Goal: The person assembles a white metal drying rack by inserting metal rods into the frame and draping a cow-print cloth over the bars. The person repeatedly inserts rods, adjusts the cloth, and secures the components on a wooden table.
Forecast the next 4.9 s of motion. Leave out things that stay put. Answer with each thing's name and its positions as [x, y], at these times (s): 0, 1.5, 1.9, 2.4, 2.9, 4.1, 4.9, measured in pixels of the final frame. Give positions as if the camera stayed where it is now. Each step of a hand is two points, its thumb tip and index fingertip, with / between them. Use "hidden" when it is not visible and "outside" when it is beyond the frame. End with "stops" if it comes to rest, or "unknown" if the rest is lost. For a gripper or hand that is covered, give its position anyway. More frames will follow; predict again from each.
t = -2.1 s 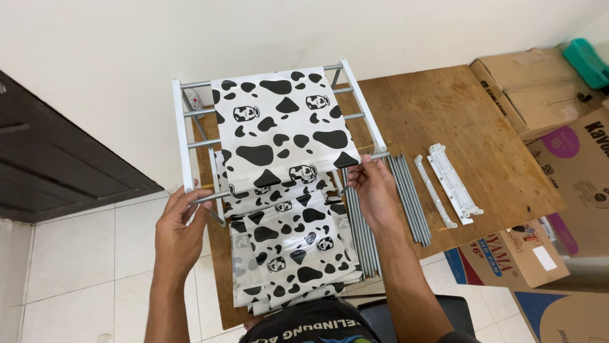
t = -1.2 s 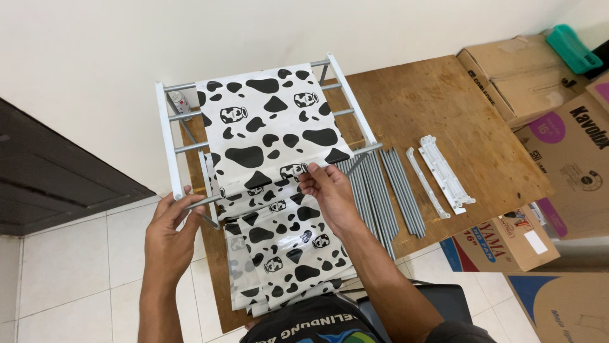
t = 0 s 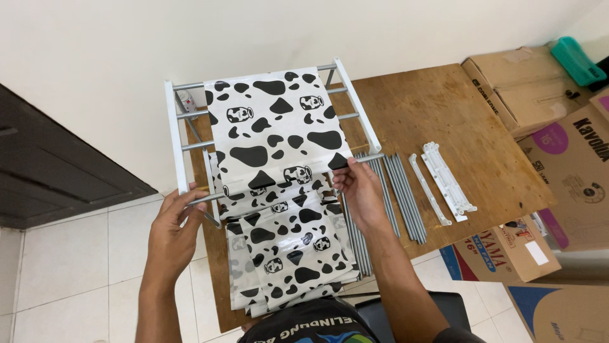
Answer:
right hand: [350, 159]/[340, 167] [365, 157]/[356, 164] stops

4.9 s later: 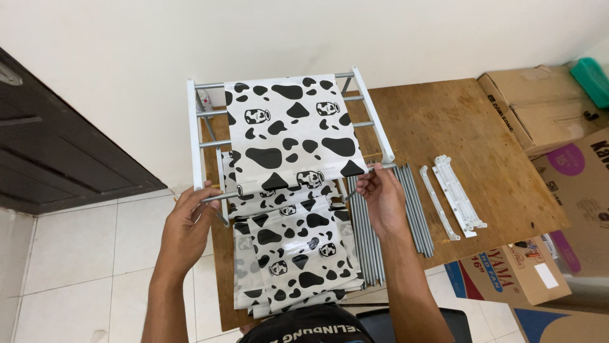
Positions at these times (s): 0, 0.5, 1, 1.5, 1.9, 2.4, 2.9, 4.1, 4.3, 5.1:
cow-print shelf cloth: [291, 131] [291, 132] [290, 132] [291, 132] [291, 132] [292, 130] [291, 127] [293, 128] [298, 126] [306, 126]
gray metal rod: [299, 183] [298, 184] [297, 183] [298, 183] [298, 183] [301, 181] [303, 179] [306, 177] [310, 173] [320, 169]
left hand: [216, 202]/[221, 192] [215, 203]/[221, 194] [214, 203]/[221, 193] [214, 203]/[221, 192] [214, 202]/[221, 193] [214, 200]/[220, 190] [217, 198]/[221, 189] [214, 194]/[195, 167] [215, 191]/[197, 168] [213, 189]/[204, 170]
right hand: [379, 164]/[368, 169] [378, 165]/[367, 171] [378, 164]/[367, 171] [378, 164]/[368, 170] [379, 164]/[368, 171] [379, 163]/[369, 169] [380, 164]/[371, 167] [383, 161]/[371, 161] [388, 158]/[377, 159] [395, 160]/[385, 161]

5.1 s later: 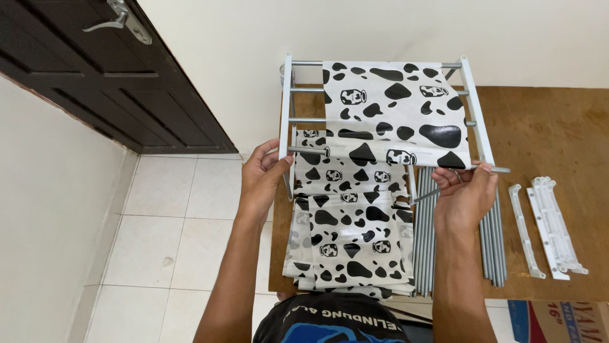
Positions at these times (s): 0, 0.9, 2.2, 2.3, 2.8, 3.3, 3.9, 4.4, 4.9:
cow-print shelf cloth: [392, 111] [390, 111] [389, 106] [387, 105] [381, 101] [377, 102] [373, 104] stops
gray metal rod: [398, 159] [393, 158] [379, 152] [380, 152] [378, 150] [377, 151] [375, 152] [370, 154] [371, 152]
white rack frame with gray bars: [383, 124] [382, 124] [375, 120] [375, 120] [371, 117] [369, 117] [367, 120] stops
left hand: [289, 159]/[283, 141] [278, 151]/[285, 140] [488, 166]/[490, 151] [484, 162]/[489, 148] [480, 155]/[484, 147] [471, 155]/[482, 146] [465, 153]/[470, 141] [471, 149]/[468, 146] [467, 148]/[462, 147]
right hand: [489, 164]/[475, 163] [481, 159]/[467, 161] [482, 167]/[489, 155] [485, 164]/[490, 152] [488, 156]/[493, 138] [489, 147]/[489, 133] [487, 144]/[487, 132] [478, 152]/[482, 135] [481, 149]/[484, 133]

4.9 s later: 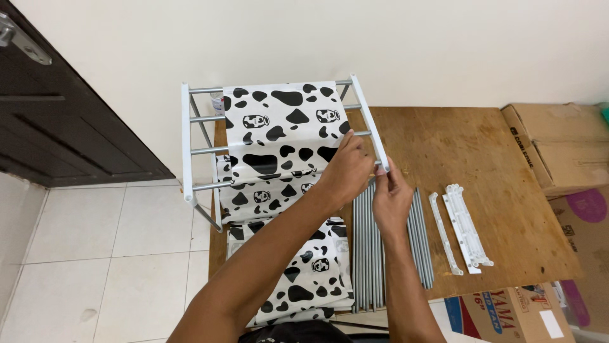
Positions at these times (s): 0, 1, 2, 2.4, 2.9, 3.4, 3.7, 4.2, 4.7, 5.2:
left hand: [370, 169]/[366, 168] [240, 169]/[244, 176] [240, 172]/[244, 177] [275, 91]/[272, 80] [275, 75]/[269, 88] [279, 83]/[272, 86] [279, 84]/[273, 89] [275, 82]/[267, 82] [292, 130]/[278, 101] [288, 150]/[274, 127]
right hand: [380, 169]/[382, 155] [323, 162]/[317, 177] [318, 171]/[316, 177] [319, 171]/[318, 177] [316, 164]/[311, 172] [313, 172]/[309, 170] [311, 179]/[309, 169] [323, 171]/[309, 162] [322, 166]/[317, 173] [322, 161]/[321, 169]

